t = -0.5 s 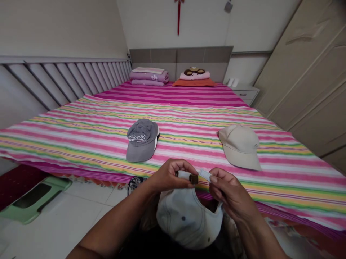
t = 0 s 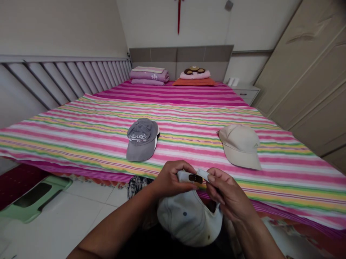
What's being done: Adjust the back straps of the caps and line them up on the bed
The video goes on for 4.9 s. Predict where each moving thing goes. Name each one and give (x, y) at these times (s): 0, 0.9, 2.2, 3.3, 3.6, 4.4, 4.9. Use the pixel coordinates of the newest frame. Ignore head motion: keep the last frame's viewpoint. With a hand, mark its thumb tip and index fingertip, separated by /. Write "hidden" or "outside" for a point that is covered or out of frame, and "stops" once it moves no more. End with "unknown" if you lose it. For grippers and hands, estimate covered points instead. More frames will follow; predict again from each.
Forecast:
pale blue cap with dark logo: (189, 213) (183, 206) (182, 209) stops
left hand: (197, 189)/(194, 175) (187, 169)/(188, 167) (189, 176)/(188, 169) (192, 180)/(190, 172) (193, 183)/(191, 174) (187, 170)/(186, 173) (181, 168)/(179, 171)
right hand: (208, 174)/(209, 181) (204, 171)/(206, 177) (194, 174)/(199, 182) (194, 175)/(195, 183) (194, 176)/(196, 184) (186, 181)/(191, 181) (188, 181)/(190, 181)

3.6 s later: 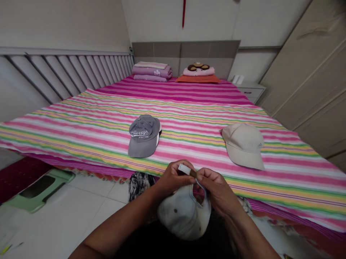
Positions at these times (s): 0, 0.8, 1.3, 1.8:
left hand: (196, 181)/(194, 172) (190, 168)/(188, 171) (184, 165)/(182, 169) (189, 176)/(189, 179)
right hand: (197, 174)/(199, 182) (188, 179)/(193, 179) (191, 179)/(192, 179) (195, 163)/(192, 169)

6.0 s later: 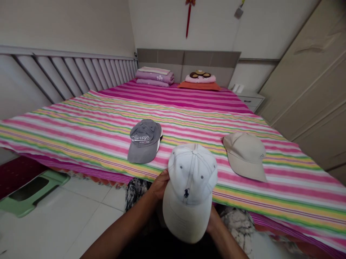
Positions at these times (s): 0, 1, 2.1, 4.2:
pale blue cap with dark logo: (191, 189) (209, 145) stops
beige cap: (245, 155) (245, 155) (245, 155) (275, 164)
left hand: (176, 176)/(177, 170) (176, 178)/(181, 175) (140, 163)/(141, 163) (137, 159)/(135, 158)

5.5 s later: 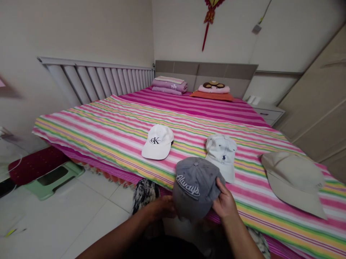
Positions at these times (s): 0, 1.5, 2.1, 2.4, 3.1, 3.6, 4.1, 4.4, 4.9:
gray cap with white lettering: (196, 187) (196, 221) (193, 223) (193, 220) (192, 219) (191, 220) (191, 222) (191, 221) (191, 219)
left hand: (175, 207)/(180, 202) (194, 186)/(197, 177) (199, 189)/(195, 182) (201, 193)/(198, 184) (191, 180)/(191, 177) (192, 183)/(191, 178) (196, 188)/(196, 184) (197, 189)/(198, 187) (194, 184)/(190, 189)
right hand: (215, 177)/(209, 177) (227, 199)/(221, 195) (199, 186)/(200, 191) (202, 181)/(205, 193) (200, 184)/(198, 189) (198, 185)/(198, 189) (198, 184)/(199, 188) (200, 183)/(199, 181) (193, 192)/(192, 186)

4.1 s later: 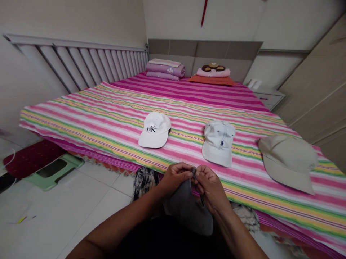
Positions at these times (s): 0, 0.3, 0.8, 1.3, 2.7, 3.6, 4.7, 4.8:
left hand: (193, 174)/(193, 170) (194, 175)/(195, 173) (191, 170)/(187, 175) (188, 169)/(186, 170) (193, 178)/(192, 179) (193, 178)/(190, 177) (192, 180)/(192, 182) (192, 180)/(192, 182)
right hand: (195, 170)/(197, 173) (198, 169)/(196, 167) (190, 177)/(189, 172) (191, 177)/(196, 177) (202, 168)/(202, 175) (197, 172)/(201, 177) (196, 178)/(201, 185) (195, 177)/(200, 184)

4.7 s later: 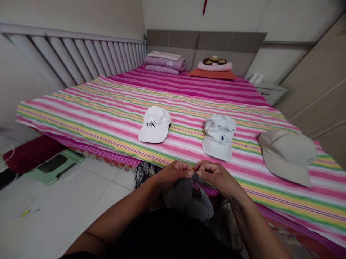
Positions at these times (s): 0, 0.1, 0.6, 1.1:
right hand: (196, 171)/(202, 178) (196, 171)/(201, 177) (200, 170)/(202, 174) (200, 170)/(201, 171)

